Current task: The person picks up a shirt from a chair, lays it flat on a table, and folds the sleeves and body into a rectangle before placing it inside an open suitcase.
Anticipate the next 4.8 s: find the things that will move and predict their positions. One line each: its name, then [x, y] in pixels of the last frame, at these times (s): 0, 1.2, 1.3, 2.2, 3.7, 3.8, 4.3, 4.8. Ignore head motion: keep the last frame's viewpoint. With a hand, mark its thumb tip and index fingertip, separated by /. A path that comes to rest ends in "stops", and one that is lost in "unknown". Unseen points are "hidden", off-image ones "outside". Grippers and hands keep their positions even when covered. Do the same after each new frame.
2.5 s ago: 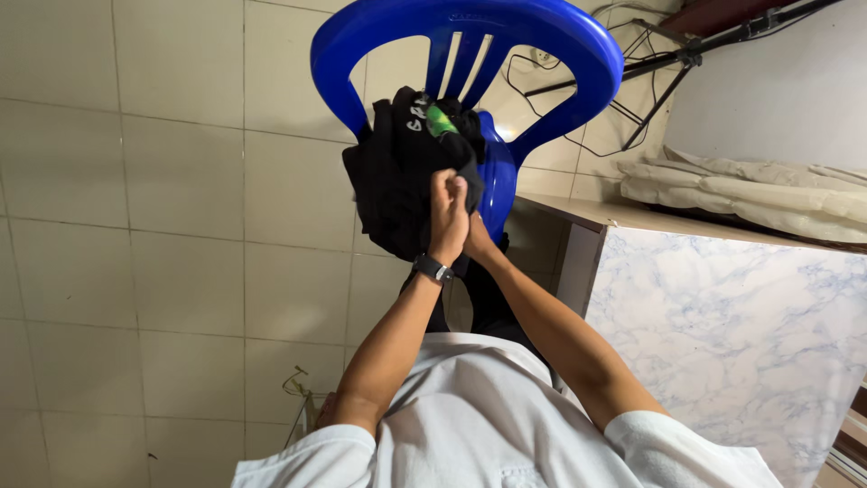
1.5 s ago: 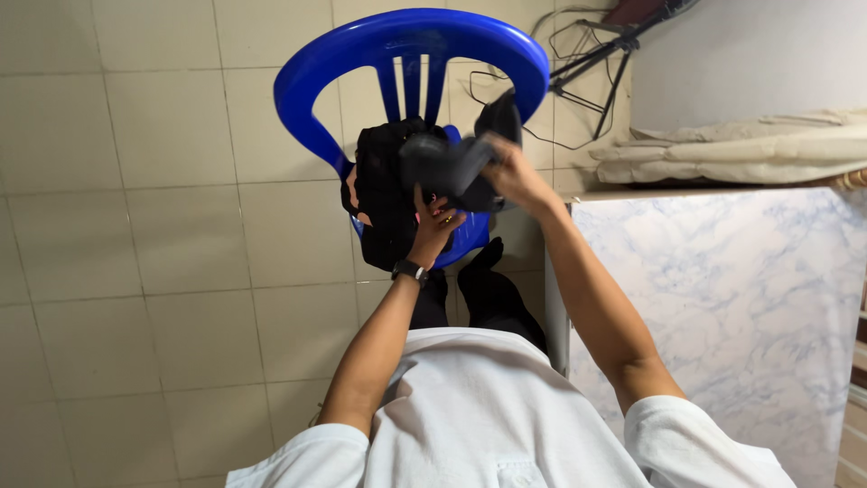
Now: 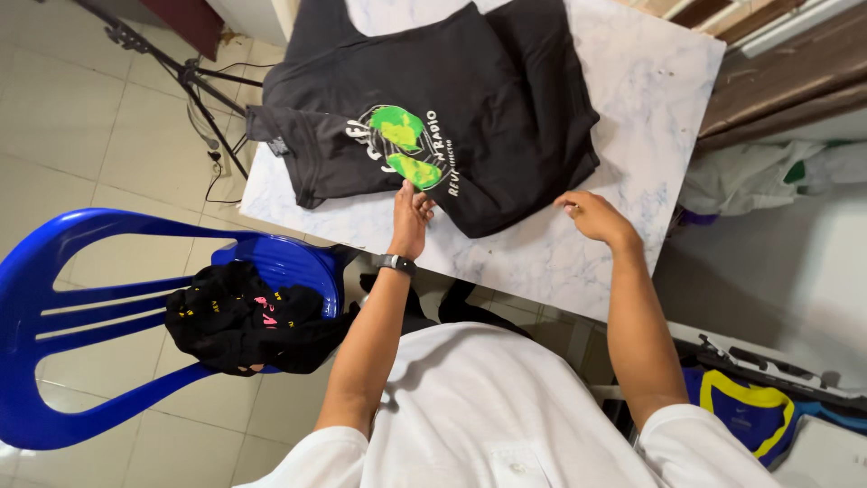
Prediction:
black T-shirt with green print: [436, 115] [619, 141] [642, 153] [633, 165] [633, 171] [629, 172] [621, 164] [629, 182]
left hand: [403, 187]/[417, 185] [530, 106]/[530, 104] [571, 112]/[572, 106] [498, 183]/[503, 156] [505, 161]/[497, 105] [501, 189]/[522, 127] [503, 166]/[512, 150] [519, 179]/[515, 164]
right hand: [571, 216]/[560, 214] [719, 273]/[720, 283] [732, 299]/[731, 307] [715, 303]/[706, 299] [692, 283]/[729, 291] [667, 280]/[723, 268] [646, 277]/[655, 266] [663, 309]/[672, 292]

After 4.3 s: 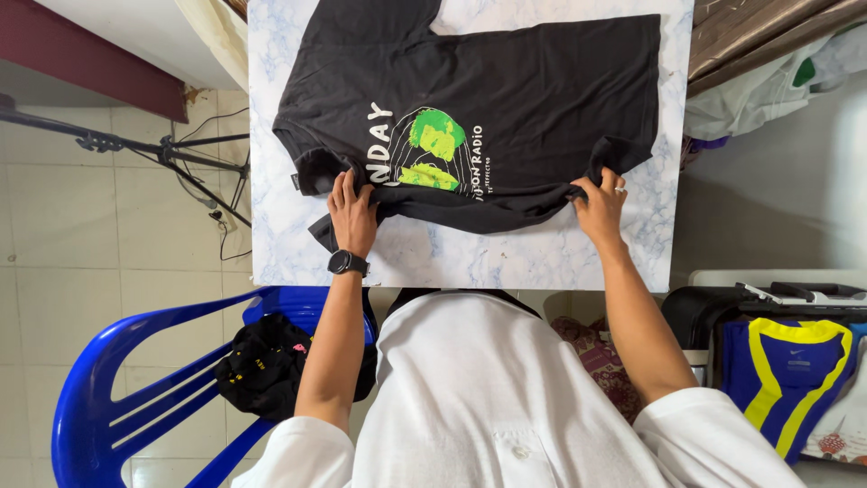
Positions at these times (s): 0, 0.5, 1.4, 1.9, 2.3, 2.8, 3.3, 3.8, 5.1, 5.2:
black T-shirt with green print: [474, 129] [482, 148] [483, 136] [479, 142] [487, 181] [484, 182] [483, 180] [488, 142] stops
left hand: [375, 204]/[371, 188] [377, 224]/[367, 211] [377, 146]/[352, 121] [376, 197]/[358, 177] [377, 244]/[361, 226] [336, 124]/[318, 112] [330, 122]/[321, 120] [271, 16]/outside [414, 189]/[402, 163] [414, 190]/[400, 163]
right hand: [572, 201]/[572, 187] [598, 225]/[599, 203] [584, 164]/[607, 142] [591, 189]/[611, 172] [606, 236]/[623, 224] [622, 129]/[658, 134] [637, 125]/[639, 129] [688, 32]/[691, 15] [483, 209]/[489, 183] [513, 204]/[525, 180]

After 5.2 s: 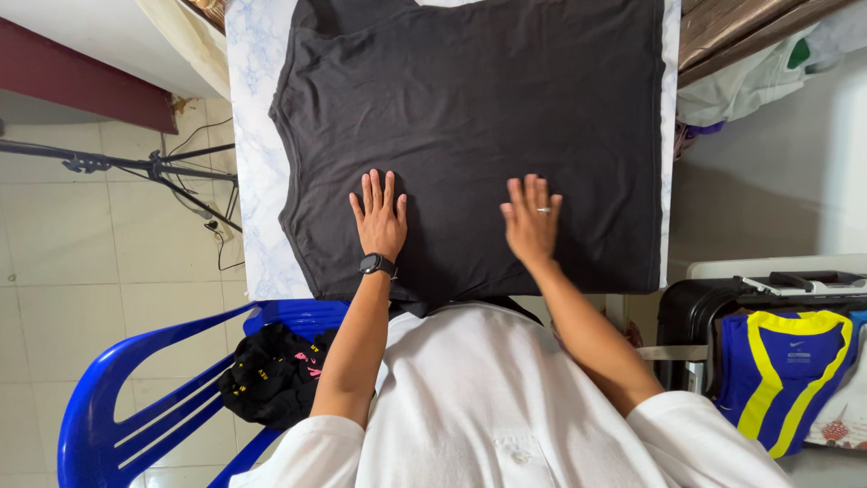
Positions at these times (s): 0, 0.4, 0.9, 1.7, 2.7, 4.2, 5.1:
left hand: [403, 197]/[387, 171] [397, 201]/[382, 178] [378, 163]/[364, 138] [379, 160]/[366, 137] [378, 161]/[364, 137] [377, 160]/[363, 134] [362, 128]/[345, 100]
right hand: [504, 206]/[514, 181] [607, 190]/[631, 174] [435, 182]/[437, 153] [587, 179]/[611, 158] [442, 191]/[441, 162] [522, 130]/[539, 106] [387, 155]/[385, 125]

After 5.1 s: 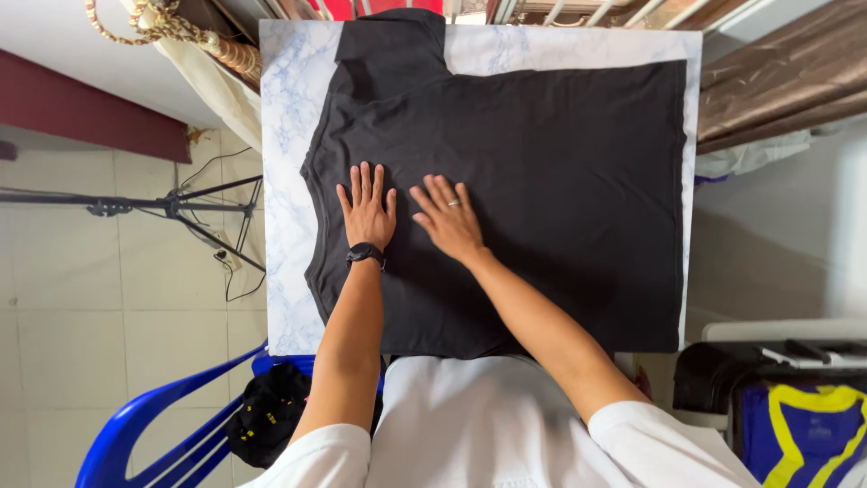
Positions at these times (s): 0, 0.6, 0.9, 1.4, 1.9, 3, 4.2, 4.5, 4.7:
right hand: [415, 218]/[414, 189] [605, 156]/[625, 136] [545, 146]/[569, 121] [476, 155]/[482, 127] [599, 100]/[624, 84] [644, 71]/[673, 58] [674, 145]/[692, 147] [685, 150]/[689, 155] [689, 146]/[695, 150]

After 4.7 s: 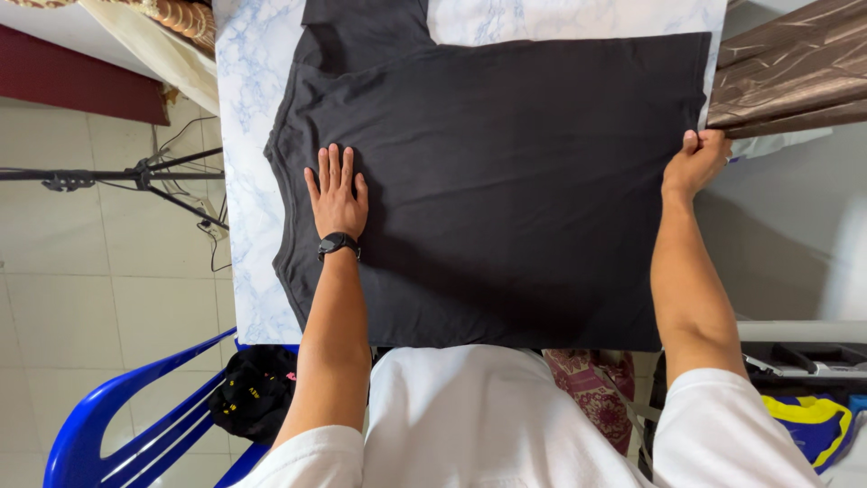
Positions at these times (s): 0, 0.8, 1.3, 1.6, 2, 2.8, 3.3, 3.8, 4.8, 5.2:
left hand: [360, 174]/[347, 145] [356, 176]/[345, 147] [357, 175]/[345, 146] [359, 176]/[348, 148] [359, 176]/[349, 148] [400, 248]/[385, 222] stops
right hand: [694, 133]/[700, 139] [646, 155]/[669, 134] [458, 226]/[473, 196] [513, 235]/[528, 210] [592, 239]/[621, 228] [547, 280]/[562, 256] [601, 286]/[629, 271] [613, 301]/[633, 278] [536, 252]/[551, 227] [603, 221]/[630, 209]

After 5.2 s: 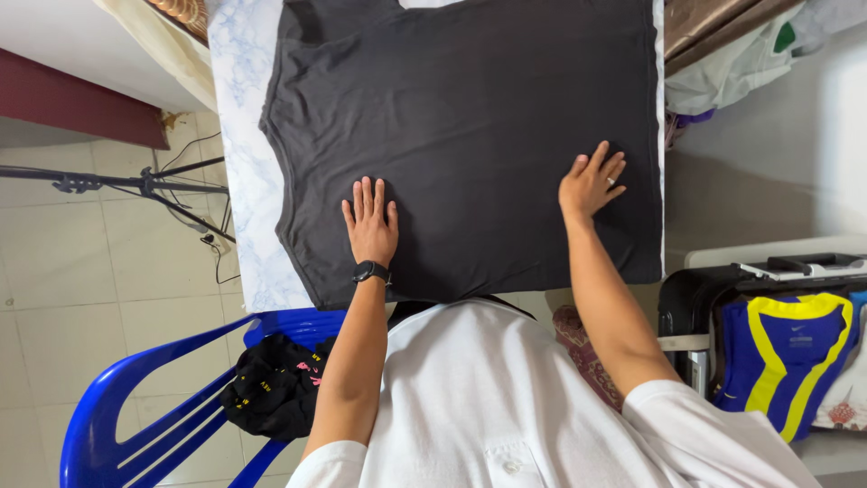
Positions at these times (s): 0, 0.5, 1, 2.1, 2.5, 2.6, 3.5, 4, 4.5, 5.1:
left hand: [390, 203]/[377, 179] [415, 188]/[408, 162] [328, 129]/[310, 105] [331, 113]/[312, 91] [325, 113]/[303, 89] [325, 113]/[303, 91] [324, 114]/[303, 93] [393, 132]/[393, 108] [436, 112]/[442, 84] [435, 115]/[442, 82]
right hand: [582, 155]/[607, 141] [443, 184]/[448, 159] [444, 183]/[450, 160] [451, 181]/[462, 155] [524, 147]/[542, 124] [557, 130]/[578, 110] [427, 120]/[431, 94] [470, 106]/[474, 107] [385, 157]/[405, 132] [435, 132]/[444, 100]

